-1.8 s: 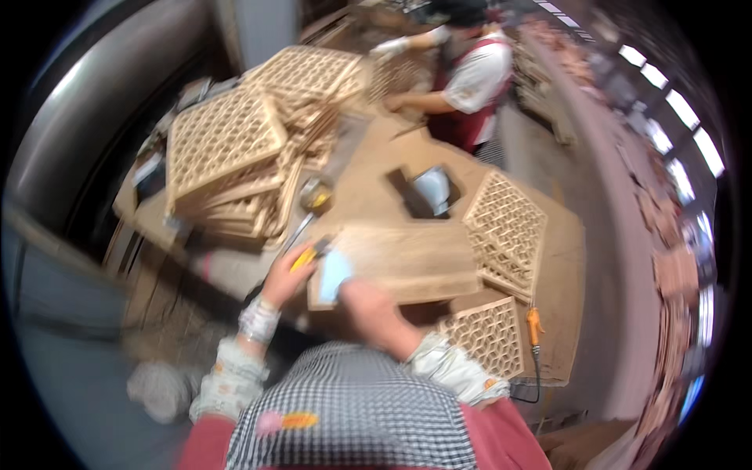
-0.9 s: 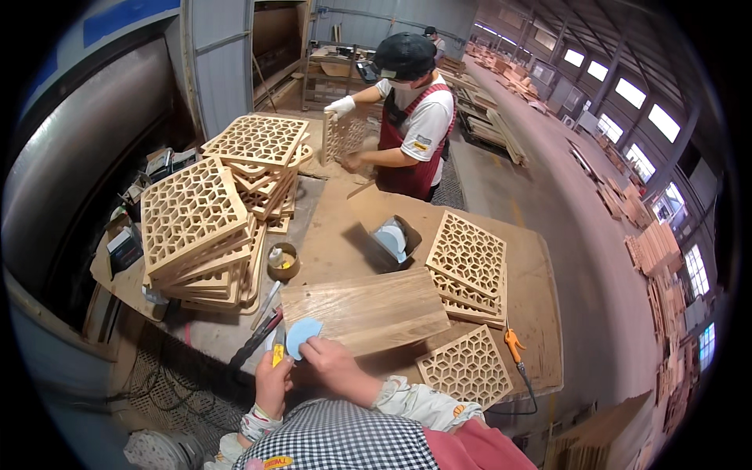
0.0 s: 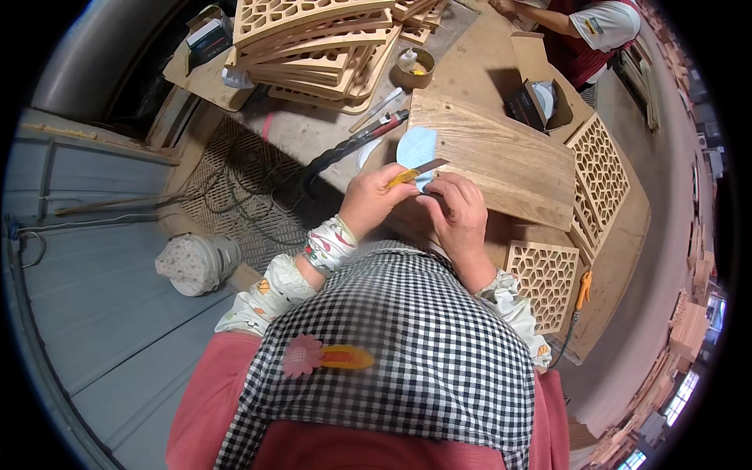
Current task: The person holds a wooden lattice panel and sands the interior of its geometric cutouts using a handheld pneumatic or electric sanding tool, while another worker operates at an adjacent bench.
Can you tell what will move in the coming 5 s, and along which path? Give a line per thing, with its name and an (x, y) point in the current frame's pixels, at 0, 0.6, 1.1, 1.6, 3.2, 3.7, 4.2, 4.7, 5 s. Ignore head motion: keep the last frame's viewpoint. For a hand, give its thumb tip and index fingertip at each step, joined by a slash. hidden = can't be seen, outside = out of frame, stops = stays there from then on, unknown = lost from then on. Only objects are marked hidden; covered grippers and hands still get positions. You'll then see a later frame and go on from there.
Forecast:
yellow utility knife: (414, 174) (418, 179) (417, 171) (414, 193) (470, 130) stops
blue sandpaper disc: (417, 155) (427, 166) (433, 166) (427, 167) (407, 169) (452, 169) (448, 180) (470, 229) (492, 199)
narrow blue sandpaper strip: hidden hidden hidden hidden (511, 185) (527, 281) (394, 394) hidden hidden
left hand: (414, 191)/(409, 177) (419, 198)/(417, 183) (424, 188)/(416, 181) (405, 201)/(408, 218) (400, 174)/(392, 166) (448, 163)/(453, 152) (450, 171)/(455, 168) (463, 213)/(469, 213) (363, 136)/(364, 126)
right hand: (427, 197)/(434, 190) (437, 201)/(445, 199) (442, 194)/(446, 158) (441, 194)/(442, 146) (517, 175)/(508, 167) (533, 277)/(527, 269) (405, 397)/(402, 388) (471, 237)/(481, 221) (495, 199)/(497, 187)

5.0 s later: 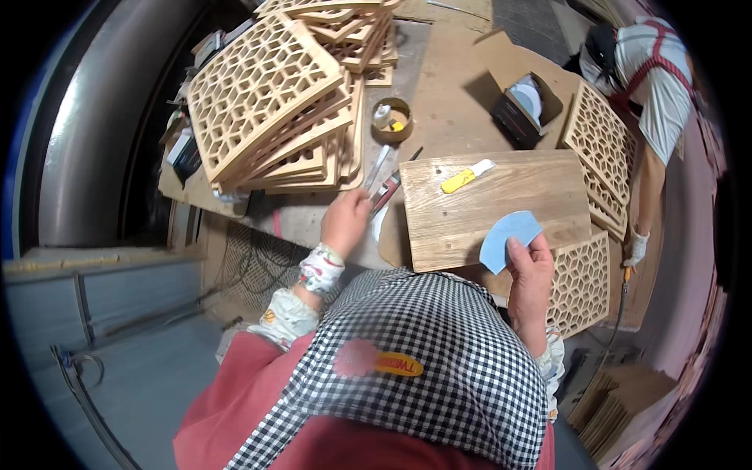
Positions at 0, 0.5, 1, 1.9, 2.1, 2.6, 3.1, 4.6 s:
blue sandpaper disc: (509, 239) (512, 213) (527, 183) (554, 187) (553, 185) (561, 180) (555, 174) (552, 177)
red pneumatic sanding tool: (383, 194) (370, 213) (448, 247) (503, 229) (502, 229) (509, 232) (502, 231) (497, 228)
left hand: (372, 205)/(370, 193) (375, 232)/(376, 218) (432, 284)/(446, 233) (489, 262)/(493, 206) (489, 261)/(492, 205) (496, 264)/(502, 202) (507, 266)/(498, 198) (487, 258)/(495, 195)
right hand: (511, 239)/(511, 223) (513, 217)/(511, 201) (534, 190)/(527, 166) (558, 200)/(554, 174) (558, 198)/(552, 174) (555, 191)/(554, 173) (550, 191)/(543, 169) (547, 197)/(542, 172)

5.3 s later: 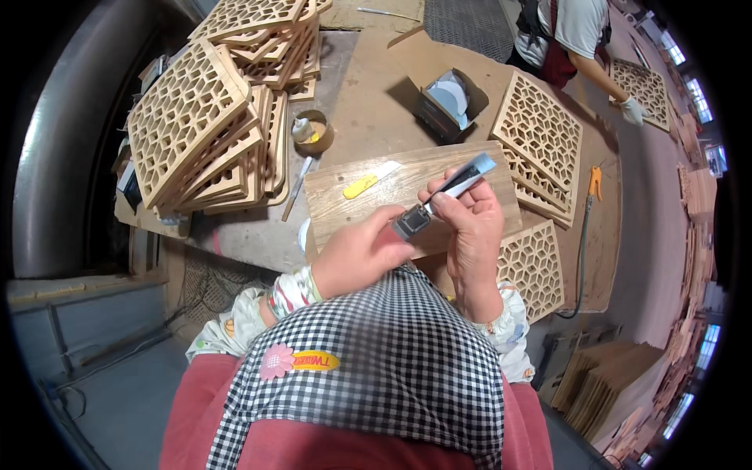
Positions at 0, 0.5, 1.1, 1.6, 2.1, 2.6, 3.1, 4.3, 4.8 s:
blue sandpaper disc: (464, 179) (456, 191) (457, 188) (442, 170) (449, 177) (450, 179) (454, 176) (450, 173) (449, 171)
red pneumatic sanding tool: (397, 233) (399, 230) (395, 235) (393, 224) (393, 231) (380, 244) (385, 232) (392, 223) (394, 224)
left hand: (407, 249)/(405, 213) (427, 220)/(410, 229) (409, 252)/(400, 213) (406, 240)/(393, 209) (408, 245)/(400, 224) (378, 221)/(409, 233) (375, 240)/(387, 240) (471, 154)/(466, 153) (308, 124)/(295, 115)
right hand: (436, 196)/(445, 172) (458, 203)/(447, 178) (461, 181)/(454, 168) (445, 175)/(443, 154) (440, 177)/(454, 151) (436, 183)/(455, 147) (456, 171)/(449, 162) (455, 164)/(453, 166) (452, 164)/(448, 164)

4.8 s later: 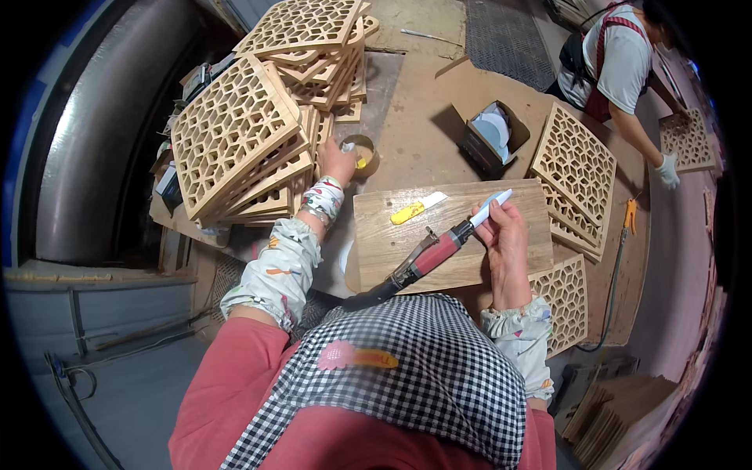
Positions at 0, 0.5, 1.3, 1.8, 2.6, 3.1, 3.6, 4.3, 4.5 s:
blue sandpaper disc: (491, 207) (490, 209) (488, 206) (487, 206) (489, 208) (497, 210) (505, 238) (507, 201) (505, 202)
red pneumatic sanding tool: (435, 255) (432, 254) (430, 251) (430, 252) (432, 253) (444, 249) (419, 287) (456, 256) (460, 258)
small white glue bottle: (349, 150) (343, 148) (452, 214) (445, 217) (380, 125) (354, 154) stops
left hand: (354, 148)/(341, 137) (350, 145)/(344, 140) (476, 203)/(468, 207) (473, 208)/(462, 212) (394, 132)/(389, 124) (424, 249)/(422, 207) (397, 304)/(426, 310) (446, 273)/(461, 264) (458, 278)/(461, 263)
right hand: (494, 201)/(490, 200) (493, 202)/(490, 200) (491, 201)/(487, 198) (491, 201)/(488, 198) (493, 203)/(489, 199) (500, 203)/(496, 199) (511, 251)/(498, 228) (524, 200)/(502, 195) (518, 197)/(499, 193)

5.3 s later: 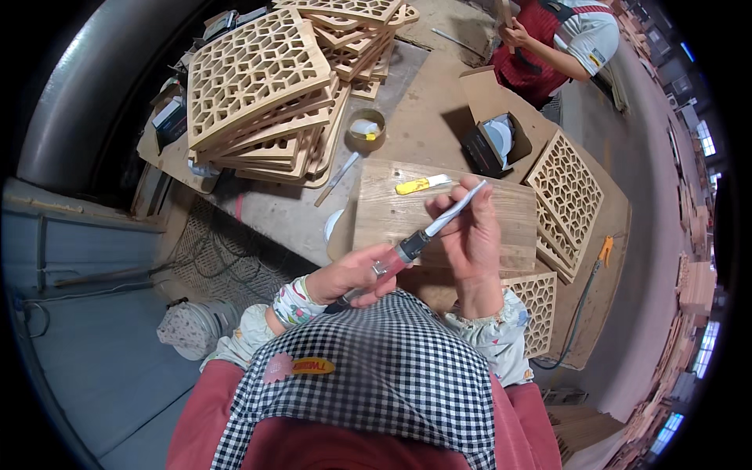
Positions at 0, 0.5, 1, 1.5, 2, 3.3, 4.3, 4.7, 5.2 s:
yellow utility knife: (421, 183) (413, 186) (418, 178) (396, 108) (366, 132) stops
blue sandpaper disc: (456, 207) (339, 207) (289, 227) (310, 232) (286, 246) (346, 196) (378, 211) (358, 232) (340, 181)
red pneumatic sanding tool: (391, 263) (304, 266) (270, 284) (291, 292) (285, 306) (310, 256) (319, 266) (306, 275) (308, 243)
wooden lattice panel: (529, 313) (529, 313) (529, 313) hidden hidden (514, 311) (547, 193) (512, 191) (473, 210)
left hand: (375, 273)/(411, 262) (293, 273)/(323, 263) (271, 293)/(282, 280) (296, 304)/(301, 286) (291, 315)/(294, 299) (299, 259)/(324, 247) (308, 281)/(336, 255) (301, 291)/(324, 271) (305, 248)/(321, 241)
right hand: (486, 189)/(464, 190) (403, 193)/(403, 178) (425, 181)/(424, 172) (405, 106)/(403, 99) (332, 80)/(333, 51) (463, 351)/(493, 342) (618, 295)/(634, 272) (585, 300)/(590, 261) (566, 309)/(557, 271)

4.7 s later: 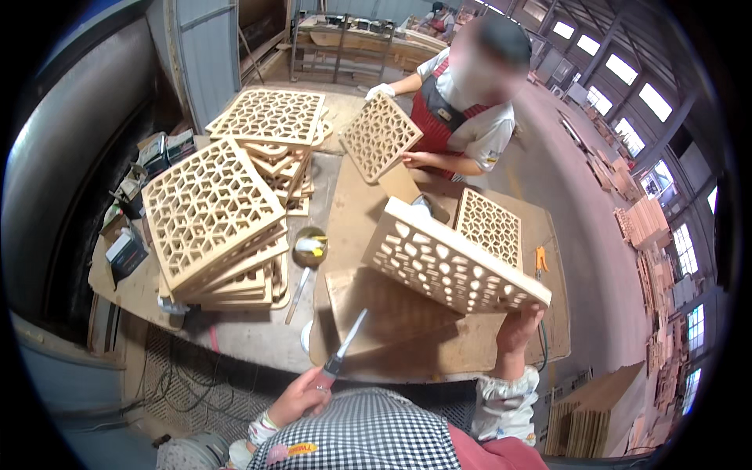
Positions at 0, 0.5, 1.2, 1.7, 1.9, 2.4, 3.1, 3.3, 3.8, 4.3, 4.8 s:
blue sandpaper disc: (353, 333) (326, 297) hidden hidden hidden hidden (368, 271) (374, 269) (384, 272) (460, 305) (465, 301)
red pneumatic sanding tool: (322, 380) (316, 353) (336, 352) (349, 351) (354, 350) (355, 340) (359, 321) (363, 320) (368, 325) (419, 354) (430, 341)
wooden lattice panel: (452, 261) (458, 275) (494, 283) (502, 289) (484, 294) (456, 295) (462, 246) (478, 245) (483, 250) (460, 275) (454, 268)
left hand: (325, 393)/(333, 372) (318, 357)/(324, 348) (342, 321)/(351, 325) (339, 320)/(348, 321) (345, 321)/(354, 321) (352, 318)/(363, 322) (361, 319)/(365, 318) (363, 322)/(367, 322) (376, 331)/(375, 325) (438, 374)/(418, 333) (441, 361)/(422, 333)
right hand: (533, 303)/(526, 280) (524, 314)/(507, 297) (481, 311)/(485, 293) (480, 312)/(484, 295) (479, 313)/(484, 297) (481, 307)/(484, 293) (510, 268)/(508, 258) (528, 266)/(524, 256) (524, 281)/(522, 270) (508, 309)/(500, 286) (524, 302)/(510, 285)

